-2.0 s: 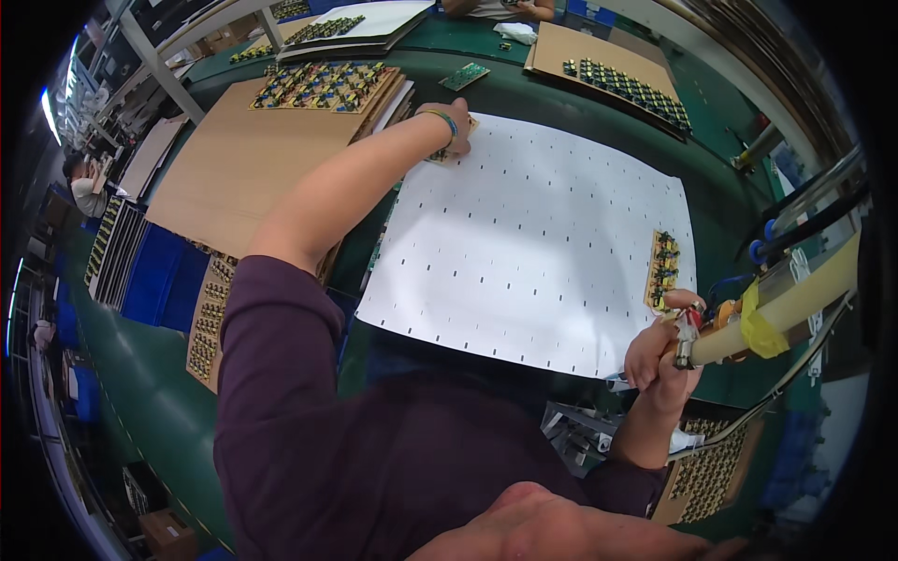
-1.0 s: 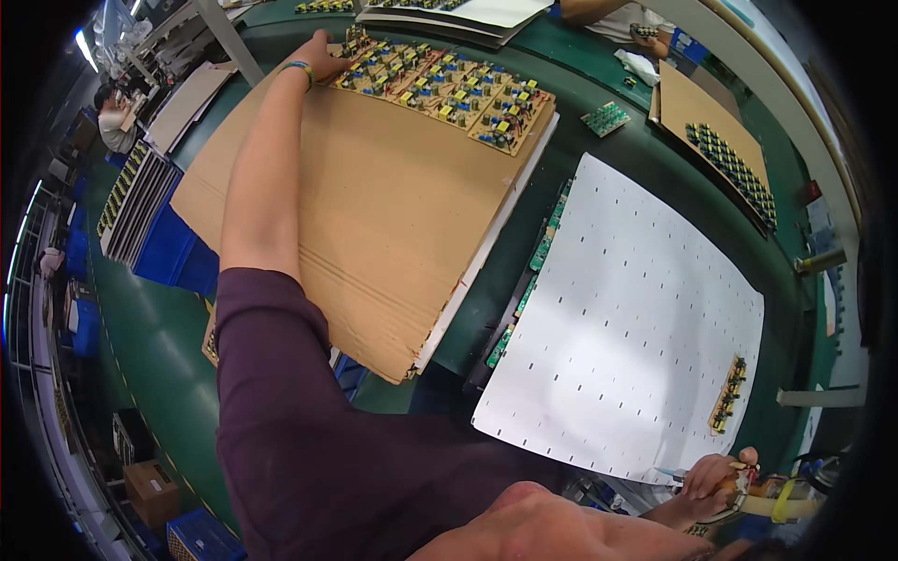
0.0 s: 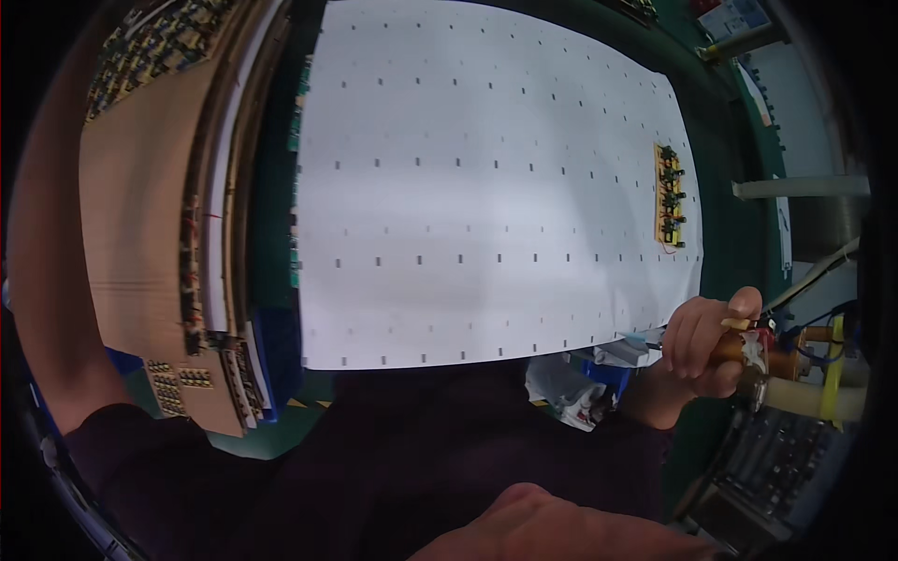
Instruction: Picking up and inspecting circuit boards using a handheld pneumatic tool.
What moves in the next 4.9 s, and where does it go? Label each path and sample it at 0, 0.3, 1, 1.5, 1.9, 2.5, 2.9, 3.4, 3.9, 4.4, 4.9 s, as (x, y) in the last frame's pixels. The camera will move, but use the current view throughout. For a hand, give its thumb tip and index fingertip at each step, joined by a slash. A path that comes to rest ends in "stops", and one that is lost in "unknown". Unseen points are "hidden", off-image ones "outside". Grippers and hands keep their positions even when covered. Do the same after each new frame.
pneumatic glue dispenser with blue nozzle: (737, 351) (743, 347) (743, 334) (745, 342) (747, 352) (734, 353) (722, 346) (706, 340) (705, 336) (721, 361) (742, 446)
yellow circuit board strip with green underside: outside outside outside outside outside (545, 82) (569, 96) (563, 90) (427, 351) (425, 342) (446, 348)
left hand: outside outside outside (421, 6)/outside outside (575, 23)/(553, 11) (579, 101)/(567, 72) (574, 102)/(565, 78) (438, 400)/(434, 261) (439, 387)/(417, 275) (456, 402)/(446, 299)
right hand: (727, 381)/(740, 295) (734, 388)/(744, 310) (725, 371)/(741, 309) (741, 361)/(742, 314) (740, 368)/(744, 321) (733, 374)/(731, 295) (718, 370)/(708, 293) (698, 362)/(691, 294) (694, 364)/(684, 273) (689, 360)/(684, 315) (760, 474)/(811, 350)

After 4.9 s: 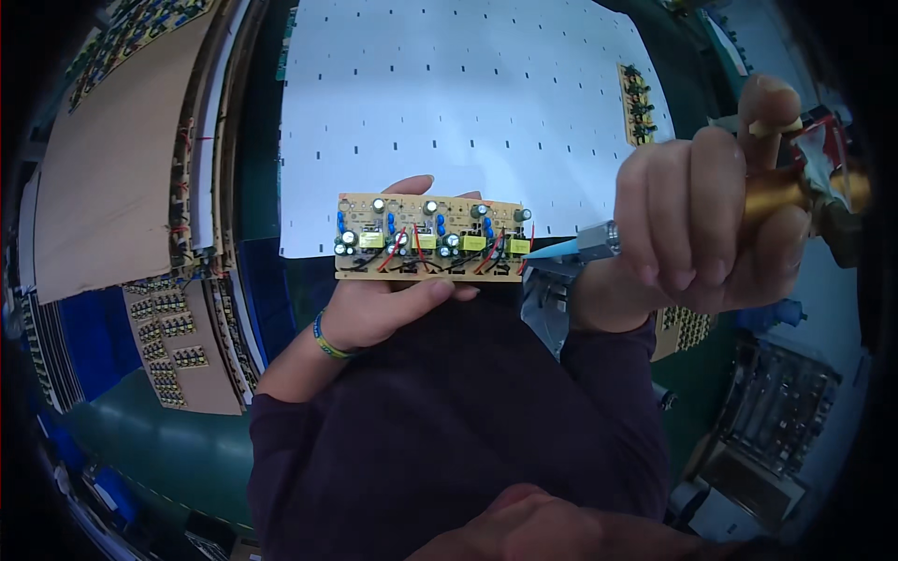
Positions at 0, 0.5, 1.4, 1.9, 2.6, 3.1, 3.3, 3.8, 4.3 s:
pneumatic glue dispenser with blue nozzle: (758, 199) (730, 223) (723, 222) (717, 217) (713, 205) (714, 204) (718, 206) (704, 215) hidden
yellow circuit board strip with green underside: (434, 238) (446, 249) hidden hidden (452, 267) (451, 267) (451, 267) (473, 277) (472, 276)
left hand: (448, 279)/(429, 174) (462, 288)/(445, 195) unknown
right hand: (794, 239)/(760, 68) (763, 265)/(719, 77) (760, 276)/(711, 101) (746, 263)/(707, 108) (748, 241)/(694, 90) (750, 240)/(696, 100) (753, 244)/(703, 97) (744, 264)/(691, 101) unknown

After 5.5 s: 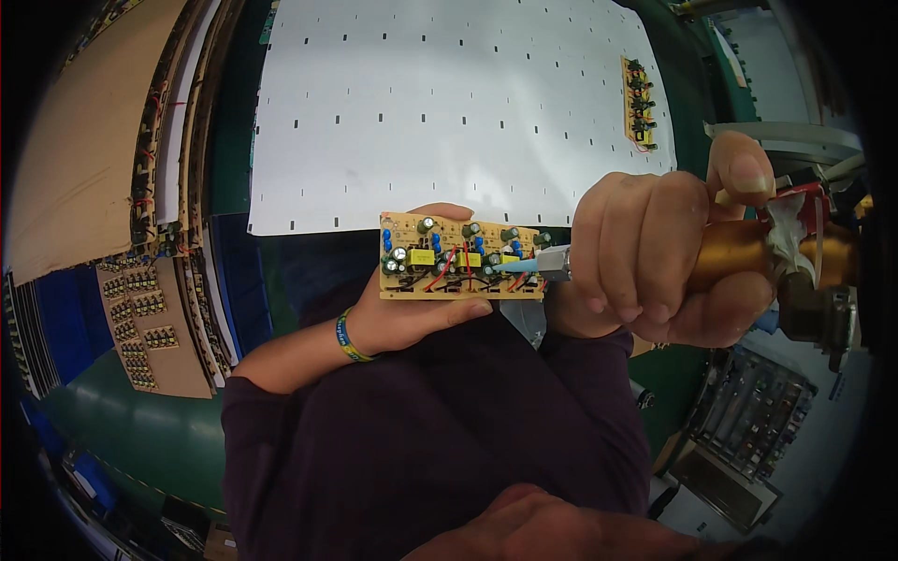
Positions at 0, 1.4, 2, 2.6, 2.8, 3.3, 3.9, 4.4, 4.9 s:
pneumatic glue dispenser with blue nozzle: (727, 252) (733, 245) (720, 249) (720, 280) (713, 288) (713, 281) (705, 282) (722, 289) (698, 316)
yellow circuit board strip with green underside: (464, 259) (470, 268) (470, 270) (470, 271) (471, 272) (471, 270) (474, 271) stops
right hand: (756, 311)/(733, 136) (768, 306)/(732, 91) (755, 308)/(717, 118) (762, 346)/(747, 115) (745, 350)/(729, 118) (747, 345)/(725, 124) (739, 343)/(715, 140) (754, 350)/(749, 116) (739, 387)/(744, 135)

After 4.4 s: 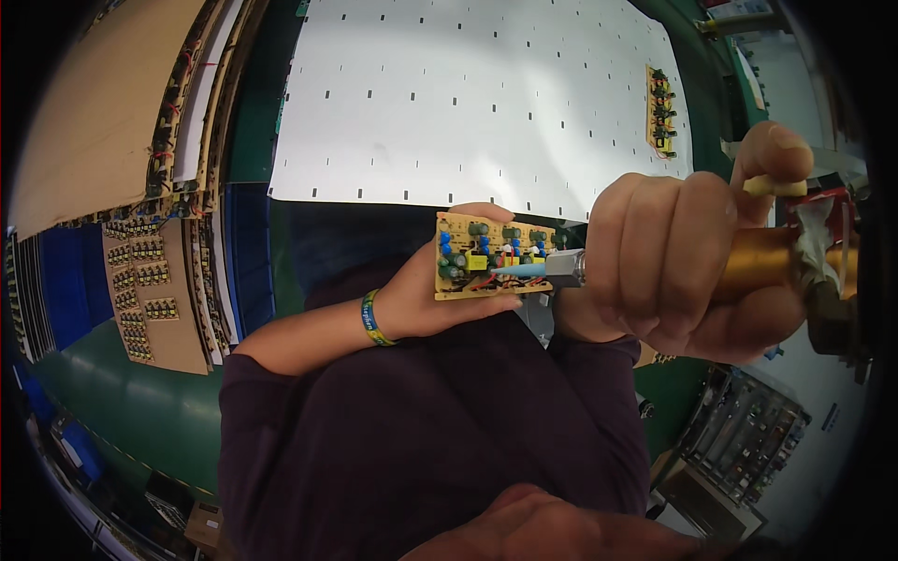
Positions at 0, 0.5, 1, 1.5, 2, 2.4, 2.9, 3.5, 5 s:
pneumatic glue dispenser with blue nozzle: (751, 262) (735, 278) (734, 277) (740, 278) (745, 279) (730, 255) (736, 245) (785, 225) (726, 141)
yellow circuit board strip with green underside: (495, 258) (498, 262) (497, 259) (496, 259) (496, 262) (497, 268) (494, 263) (144, 216) hidden
left hand: (513, 306)/(512, 221) (513, 317)/(514, 234) (512, 314)/(512, 229) (514, 309)/(512, 220) (512, 310)/(514, 228) (510, 310)/(520, 243) (510, 306)/(519, 233) (90, 315)/(96, 207) unknown
right hand: (779, 324)/(771, 106) (771, 353)/(768, 114) (772, 359)/(778, 114) unknown

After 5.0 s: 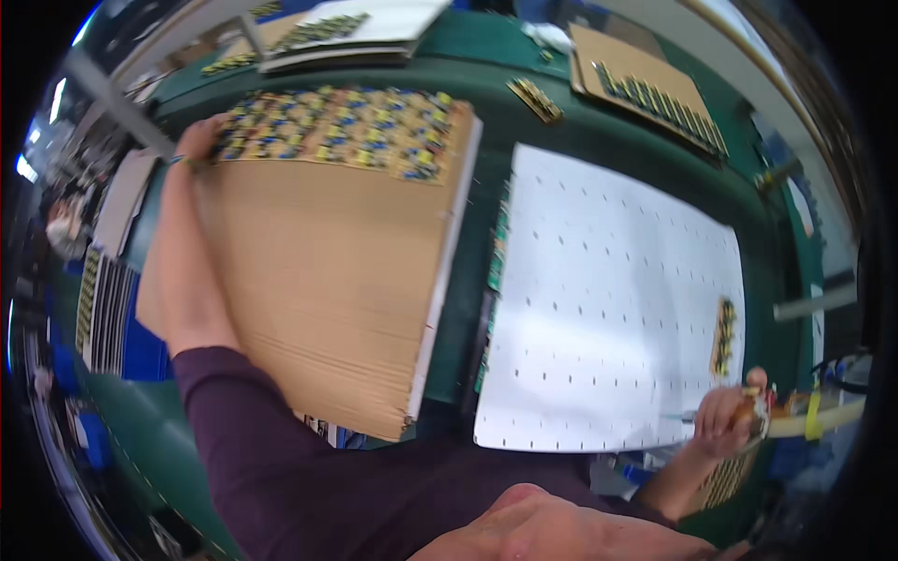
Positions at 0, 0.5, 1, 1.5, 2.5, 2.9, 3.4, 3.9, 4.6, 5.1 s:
pneumatic glue dispenser with blue nozzle: (748, 412) (748, 427) (750, 421) (752, 429) (755, 417) (749, 424) (747, 429) (764, 438) (777, 443) (778, 445)
yellow circuit board strip with green underside: (230, 123) (247, 116) (243, 123) (254, 119) stops
yellow circuit board strip with green underside: (535, 100) (535, 100) (535, 100) (535, 100) (535, 100) (535, 100) (535, 100) (535, 100) (535, 100) (661, 156)
left hand: (235, 120)/(241, 114) (232, 119)/(225, 110) (218, 150)/(218, 125) (237, 146)/(225, 116) (244, 142)/(230, 113) (210, 154)/(197, 145) (206, 160)/(193, 169) (394, 116)/(397, 107) (625, 146)/(622, 142) (628, 127)/(619, 121)
right hand: (745, 434)/(753, 379) (746, 445)/(759, 391) (747, 441)/(760, 391) (747, 443)/(763, 387) (751, 421)/(756, 383) (749, 431)/(757, 388) (748, 439)/(756, 395) (760, 447)/(767, 401) (764, 463)/(781, 418) (766, 462)/(782, 422)

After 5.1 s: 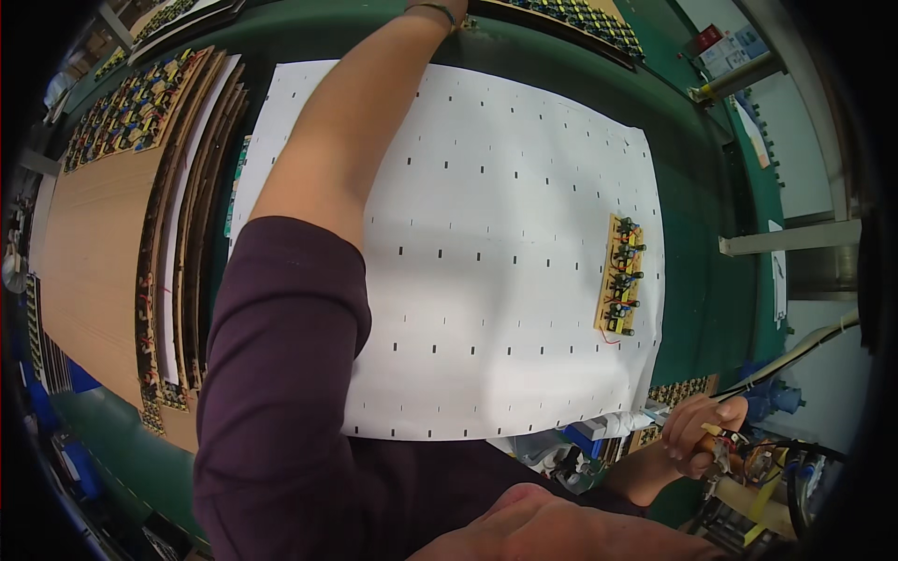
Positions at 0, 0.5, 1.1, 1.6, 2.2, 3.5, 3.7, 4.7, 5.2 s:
pneumatic glue dispenser with blue nozzle: (716, 445) (707, 459) (671, 474) (667, 468) (650, 461) (636, 425) (638, 435) (637, 467) outside
yellow circuit board strip with green underside: (466, 21) (454, 24) (450, 150) (435, 159) (416, 165) (422, 204) (437, 206) (366, 401) (341, 407)
left hand: (466, 17)/(457, 14) outside (381, 110)/(382, 121) (384, 204)/(381, 147) (460, 209)/(424, 86) (418, 267)/(412, 159) (428, 287)/(445, 189) (356, 496)/(330, 400) (345, 465)/(330, 379)
right hand: (694, 468)/(724, 407) (690, 477)/(723, 412) (661, 498)/(675, 420) (656, 493)/(669, 415) (640, 489)/(646, 402) (623, 450)/(628, 385) (622, 456)/(632, 387) (602, 482)/(607, 402) outside/(545, 506)

